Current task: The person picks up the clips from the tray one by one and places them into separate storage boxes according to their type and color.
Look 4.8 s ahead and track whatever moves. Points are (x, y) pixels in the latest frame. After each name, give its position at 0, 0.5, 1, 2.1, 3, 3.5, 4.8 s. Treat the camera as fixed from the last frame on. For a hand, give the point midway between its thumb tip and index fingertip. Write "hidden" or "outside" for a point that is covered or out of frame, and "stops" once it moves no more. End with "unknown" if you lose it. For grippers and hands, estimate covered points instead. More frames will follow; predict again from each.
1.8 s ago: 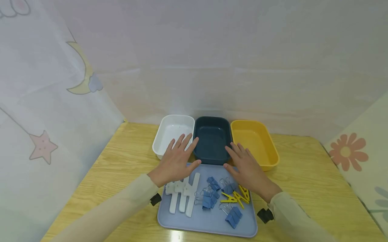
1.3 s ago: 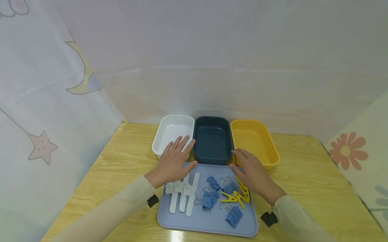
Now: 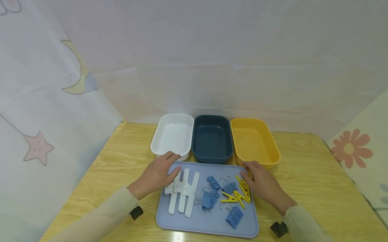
white T-shaped bag clip: (173, 193) (173, 193) (173, 193) (174, 190) (170, 188) (169, 183) (171, 167)
left hand: (184, 164) (177, 172) (172, 179) (172, 188) (171, 181) (169, 176) (171, 161)
right hand: (246, 171) (250, 174) (251, 177) (252, 179) stops

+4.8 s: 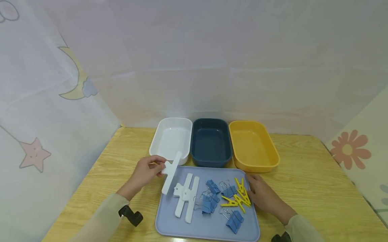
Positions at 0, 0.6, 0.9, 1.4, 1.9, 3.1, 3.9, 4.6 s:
white T-shaped bag clip: (170, 171) (174, 157) (178, 151) (180, 145) stops
left hand: (169, 165) (173, 152) (177, 146) (180, 139) (182, 136) (185, 141) (185, 144) (186, 155)

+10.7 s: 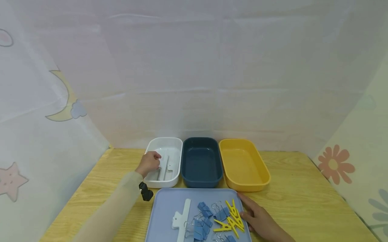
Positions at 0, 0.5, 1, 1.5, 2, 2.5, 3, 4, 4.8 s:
left hand: (162, 161) (165, 162) (164, 162) (162, 159) (163, 164) (164, 172) (167, 181) (178, 215) (182, 218)

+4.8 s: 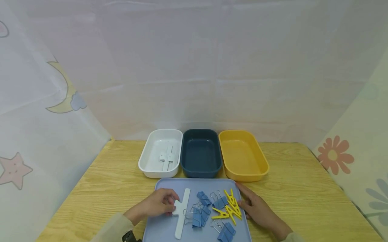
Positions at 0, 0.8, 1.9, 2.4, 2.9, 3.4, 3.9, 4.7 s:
white T-shaped bag clip: (181, 211) (175, 201) (166, 162) (159, 151) (156, 153) (157, 154) stops
left hand: (181, 207) (175, 194) (165, 157) (159, 146) (156, 149) (160, 150) stops

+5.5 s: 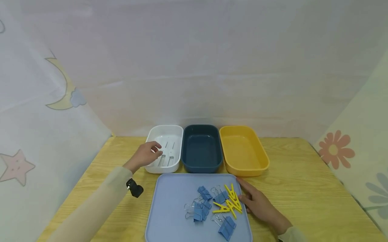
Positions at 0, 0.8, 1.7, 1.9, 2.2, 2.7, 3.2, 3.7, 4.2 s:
blue binder clip: (198, 213) (198, 213) (198, 213) (198, 213) (197, 212) (190, 208) (190, 192) (195, 176) (198, 164)
left hand: (164, 151) (172, 168) (191, 200) (191, 205) (191, 207) (186, 200) (187, 185) (191, 170) (196, 159)

